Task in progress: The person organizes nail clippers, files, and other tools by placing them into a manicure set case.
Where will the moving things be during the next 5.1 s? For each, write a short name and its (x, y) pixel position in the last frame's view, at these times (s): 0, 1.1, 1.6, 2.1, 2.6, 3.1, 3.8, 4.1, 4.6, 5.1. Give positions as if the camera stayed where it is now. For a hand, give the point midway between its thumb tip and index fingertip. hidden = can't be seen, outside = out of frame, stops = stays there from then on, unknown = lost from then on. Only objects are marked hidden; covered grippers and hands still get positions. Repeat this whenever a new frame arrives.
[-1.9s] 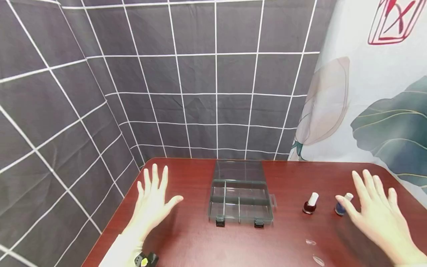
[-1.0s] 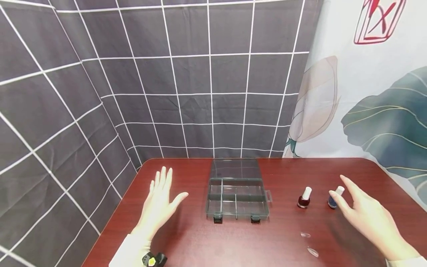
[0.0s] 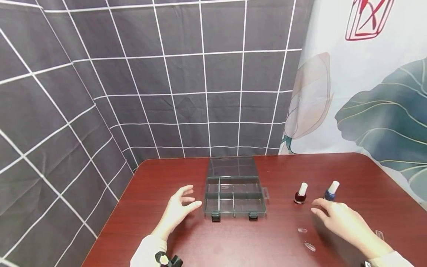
clear artificial nail tip: (310, 246) (306, 244) (306, 243) (299, 233) (286, 226) hidden hidden hidden hidden (214, 201)
left hand: (199, 195) (210, 202) stops
right hand: (316, 211) (313, 246) (312, 243) (306, 235) (292, 227) (276, 220) (252, 212) (245, 209) (231, 204) (219, 203)

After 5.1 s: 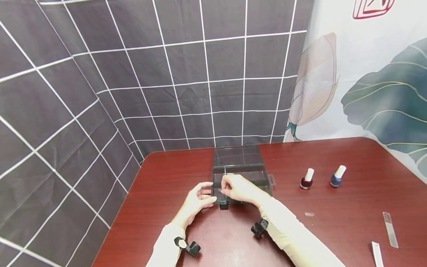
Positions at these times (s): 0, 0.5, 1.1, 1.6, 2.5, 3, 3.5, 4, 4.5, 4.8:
right hand: (226, 192) (224, 192) (230, 191) (242, 188) (265, 188) (281, 194) (301, 202) (311, 214) stops

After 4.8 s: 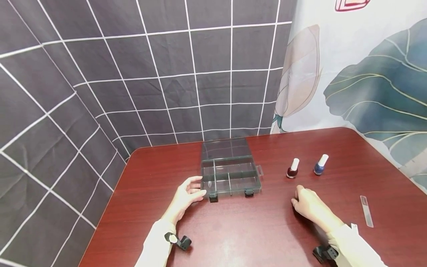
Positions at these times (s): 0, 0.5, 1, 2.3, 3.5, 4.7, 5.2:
clear artificial nail tip: hidden hidden hidden (283, 187) (249, 177) (217, 181) (212, 183)
right hand: (299, 200) (299, 198) (304, 200) (289, 186) (255, 177) (221, 181) (217, 183)

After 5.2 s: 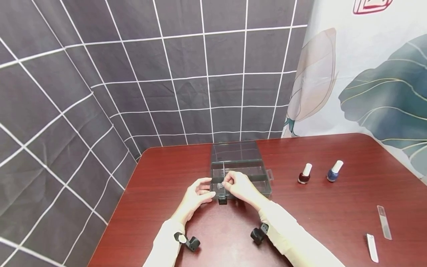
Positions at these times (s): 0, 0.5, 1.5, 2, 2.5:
right hand: (227, 185) (231, 187) (271, 198) (287, 204) (306, 210)

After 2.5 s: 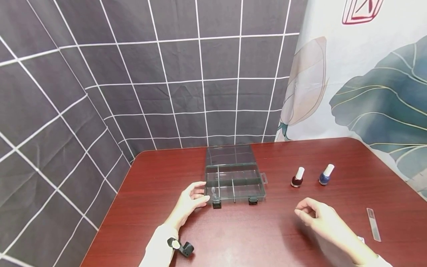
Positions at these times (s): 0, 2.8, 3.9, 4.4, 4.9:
silver nail clipper: (361, 240) (349, 236) (308, 211) (294, 203) (282, 199)
right hand: (299, 213) (356, 244) (317, 217) (302, 210) (290, 205)

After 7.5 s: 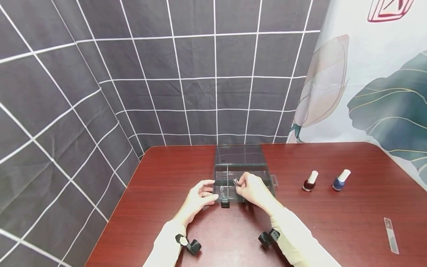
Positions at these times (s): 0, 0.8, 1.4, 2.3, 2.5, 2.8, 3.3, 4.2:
right hand: (243, 188) (238, 187) (245, 186) (268, 191) (273, 192) (283, 194) (304, 199) (335, 207)

